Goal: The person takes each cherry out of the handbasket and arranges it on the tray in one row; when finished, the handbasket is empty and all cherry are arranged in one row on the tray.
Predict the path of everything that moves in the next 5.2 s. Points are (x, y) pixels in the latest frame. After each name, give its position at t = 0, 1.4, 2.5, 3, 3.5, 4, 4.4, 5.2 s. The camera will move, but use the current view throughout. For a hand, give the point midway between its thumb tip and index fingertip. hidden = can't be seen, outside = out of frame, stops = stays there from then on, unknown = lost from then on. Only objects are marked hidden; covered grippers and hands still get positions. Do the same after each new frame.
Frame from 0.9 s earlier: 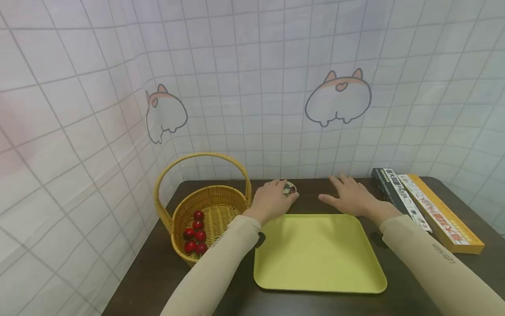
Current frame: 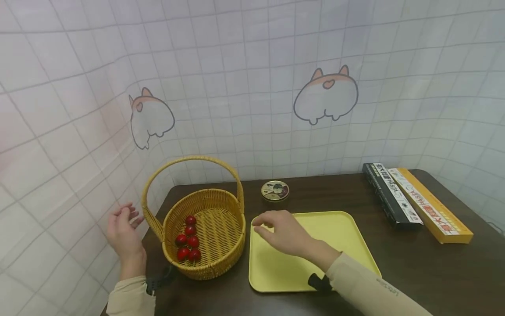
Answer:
red cherry: (195, 255) (196, 257) (198, 258) (215, 236) (260, 218) (265, 239) (264, 241) (259, 245)
left hand: (137, 201) (170, 213) stops
right hand: (254, 224) (197, 257) (197, 256) (210, 234) (255, 217) (263, 238) (260, 240) (257, 241)

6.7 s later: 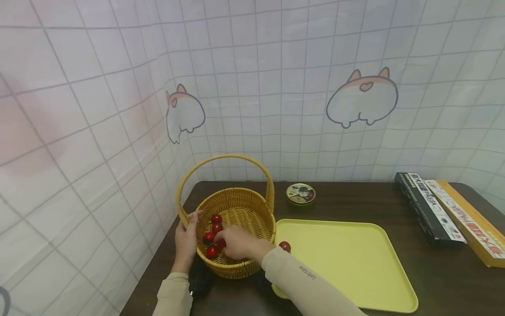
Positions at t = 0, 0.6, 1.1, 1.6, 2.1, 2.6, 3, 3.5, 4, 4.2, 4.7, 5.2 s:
red cherry: (221, 243) (236, 232) (269, 236) (299, 235) (303, 244) (299, 249) stops
right hand: (220, 244) (233, 231) (264, 235) (294, 233) (298, 240) (294, 242) (294, 243) (296, 236) (253, 232) (234, 235) (214, 244) (215, 253)

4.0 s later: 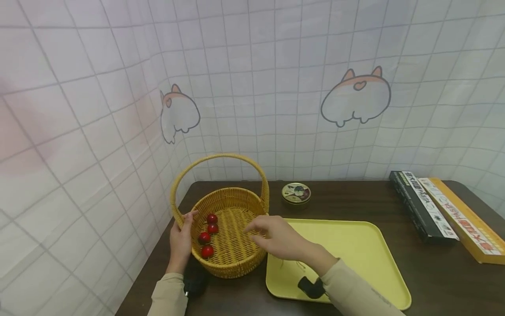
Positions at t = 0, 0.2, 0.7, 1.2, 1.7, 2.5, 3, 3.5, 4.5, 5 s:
red cherry: (207, 252) (207, 252) (207, 252) (210, 257) (225, 239) (298, 239) (312, 245) (311, 247) stops
right hand: (247, 232) (229, 235) (209, 244) (210, 254) (222, 237) (293, 235) (307, 242) (306, 243) (309, 240) (281, 231)

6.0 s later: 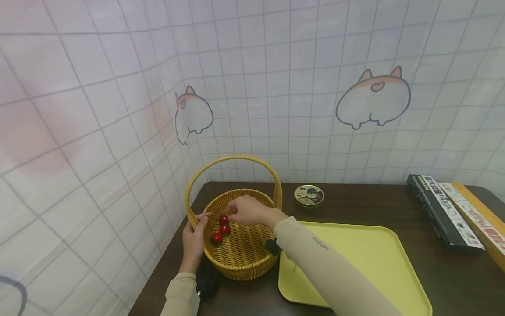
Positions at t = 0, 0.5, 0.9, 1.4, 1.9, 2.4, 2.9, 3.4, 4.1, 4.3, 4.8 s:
red cherry: (225, 230) (225, 230) (223, 230) (229, 223) (276, 237) (334, 238) (346, 249) (343, 254) stops
right hand: (228, 215) (222, 226) (224, 233) (229, 223) (270, 238) (326, 237) (338, 244) (337, 251) (337, 247) (332, 241) (267, 228)

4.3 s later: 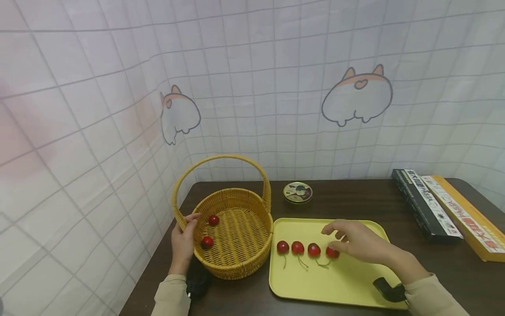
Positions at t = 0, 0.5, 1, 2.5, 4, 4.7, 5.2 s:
red cherry: (207, 242) (207, 242) (207, 242) (208, 247) (286, 227) (350, 243) (353, 252)
right hand: (320, 237) (256, 226) (216, 218) (207, 249) (281, 226) (341, 240) (344, 248)

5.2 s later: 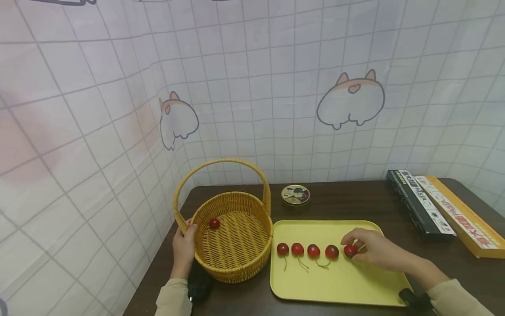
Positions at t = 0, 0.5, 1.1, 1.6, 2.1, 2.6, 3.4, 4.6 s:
red cherry: (215, 224) (215, 224) (215, 224) (215, 224) (215, 224) (215, 224) (213, 225) (269, 221)
right hand: (341, 248) (341, 246) (289, 227) (237, 210) (226, 204) (216, 216) (212, 228) (264, 221)

